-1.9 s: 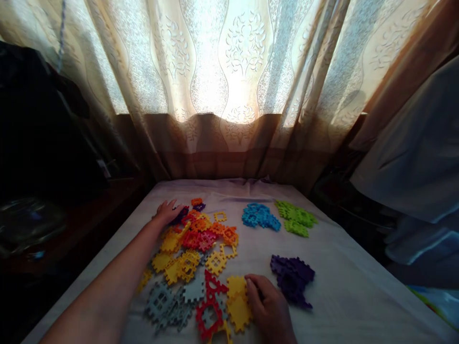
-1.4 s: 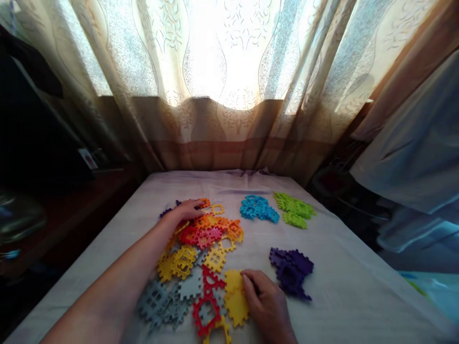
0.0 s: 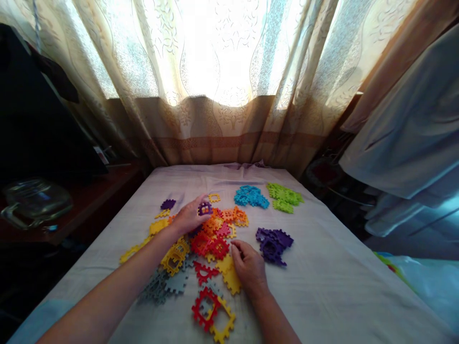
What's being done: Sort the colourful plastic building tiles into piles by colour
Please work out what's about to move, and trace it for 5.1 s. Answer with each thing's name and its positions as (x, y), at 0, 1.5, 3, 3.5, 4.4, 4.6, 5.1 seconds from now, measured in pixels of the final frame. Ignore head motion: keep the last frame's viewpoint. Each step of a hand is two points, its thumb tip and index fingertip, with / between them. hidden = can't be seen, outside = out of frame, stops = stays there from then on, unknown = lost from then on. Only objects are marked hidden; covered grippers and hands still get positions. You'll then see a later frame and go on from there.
purple lattice tile: (204, 208) (192, 228) hidden hidden hidden hidden hidden
left hand: (207, 216)/(207, 195) (130, 253)/(131, 243) (134, 253)/(136, 244) stops
right hand: (234, 245)/(229, 243) (203, 240)/(201, 234) (232, 227)/(230, 221) (174, 228)/(180, 223) (284, 226)/(282, 222) (254, 222)/(251, 218) (185, 220)/(179, 214)

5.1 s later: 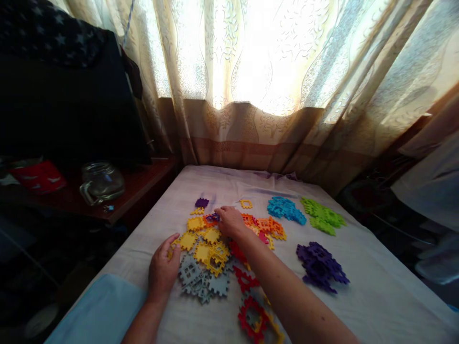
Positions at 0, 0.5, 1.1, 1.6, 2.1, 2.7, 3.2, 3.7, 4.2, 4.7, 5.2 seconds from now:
purple square tile: (202, 203) (202, 203) (202, 203) (202, 203) (201, 201) (269, 220) hidden hidden hidden hidden hidden
purple triangular tile: (213, 218) (231, 211) hidden hidden hidden hidden hidden hidden hidden hidden hidden
right hand: (222, 221)/(215, 213) (233, 217)/(230, 214) (324, 243)/(322, 237) (237, 215)/(234, 213) (205, 206)/(202, 199) (269, 228)/(269, 218) (282, 253)/(280, 241) (238, 249)/(236, 238) (303, 265)/(297, 254) (331, 253)/(324, 245) (334, 245)/(328, 241)

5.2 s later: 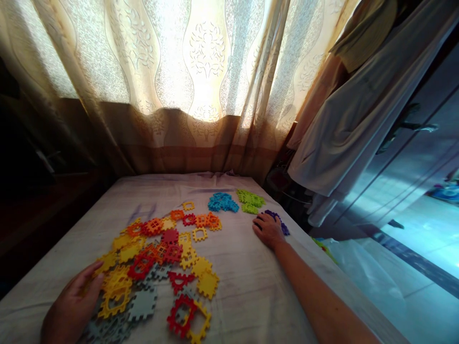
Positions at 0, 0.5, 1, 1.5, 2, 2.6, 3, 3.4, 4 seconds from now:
grey lattice tile: hidden hidden hidden (186, 286) (186, 286) (188, 295) (198, 281) (230, 253) (230, 259)
yellow open frame tile: (197, 323) (197, 323) (171, 334) (155, 307) stops
red open frame tile: (182, 314) (182, 314) (168, 294) hidden hidden hidden hidden hidden hidden
left hand: (98, 272)/(100, 266) (97, 274)/(100, 264) (145, 311)/(144, 285) (161, 293)/(168, 274) (83, 301)/(90, 284) (120, 298)/(115, 278) (178, 285)/(167, 258) (164, 271)/(163, 252) (110, 298)/(112, 279)
right hand: (255, 225)/(253, 222) (231, 248)/(226, 242) (178, 278)/(180, 260) (210, 263)/(203, 254) (186, 296)/(186, 280) (186, 300)/(189, 287) (199, 285)/(199, 267) (230, 260)/(233, 247) (191, 294)/(192, 277)

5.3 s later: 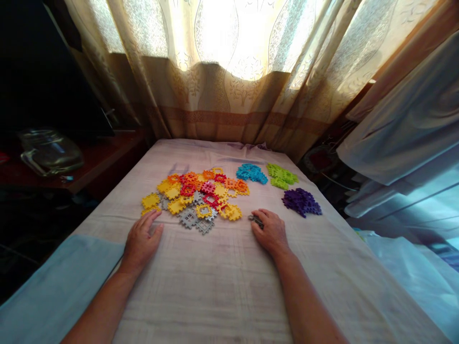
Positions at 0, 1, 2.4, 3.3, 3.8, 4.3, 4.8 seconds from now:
grey square tile: hidden hidden (212, 218) (211, 219) (219, 226) (264, 213) (264, 217)
left hand: (159, 224)/(160, 213) (160, 225)/(161, 214) (166, 227)/(168, 216) stops
right hand: (256, 222)/(252, 214) (209, 242)/(209, 239) (246, 217)/(242, 215) (210, 227)/(213, 221) (220, 230)/(224, 221) (264, 215)/(268, 214) (226, 218)/(226, 215)

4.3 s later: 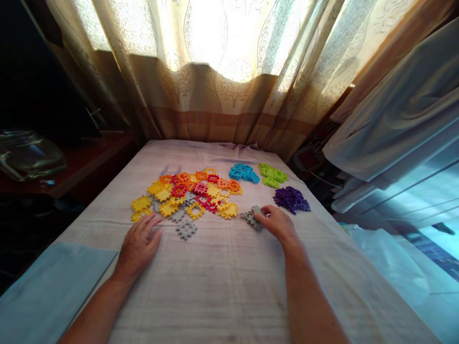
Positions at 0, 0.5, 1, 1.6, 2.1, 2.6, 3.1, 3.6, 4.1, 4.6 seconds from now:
grey lattice square tile: (186, 228) (186, 228) (184, 229) (204, 234) (264, 214) (256, 217) hidden hidden hidden hidden
solid grey square tile: hidden hidden hidden hidden (177, 215) (177, 215) (177, 215) (177, 215) (179, 225) (211, 226)
right hand: (256, 214)/(260, 212) (219, 219)/(219, 215) (183, 247)/(183, 235) (206, 241)/(204, 231) (263, 217)/(265, 209) (260, 212)/(263, 209) (190, 231)/(183, 224) (191, 219)/(190, 218) (181, 236)/(181, 234) (216, 221)/(214, 225)

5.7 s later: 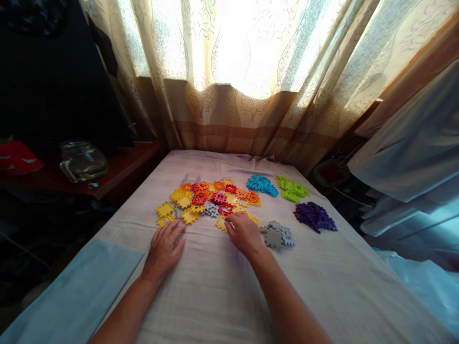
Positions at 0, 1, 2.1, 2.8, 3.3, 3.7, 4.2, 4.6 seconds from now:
solid grey square tile: (211, 209) (203, 222) (279, 226) hidden hidden hidden hidden hidden
grey perforated tile: hidden hidden (207, 216) (207, 216) (205, 219) (210, 243) (214, 242) (281, 227)
right hand: (228, 221)/(226, 222) (209, 231)/(207, 228) (276, 221)/(284, 215) (225, 231)/(221, 224) (203, 233)/(198, 226) (209, 253)/(208, 247) (218, 247)/(218, 240) (290, 223)/(291, 226)

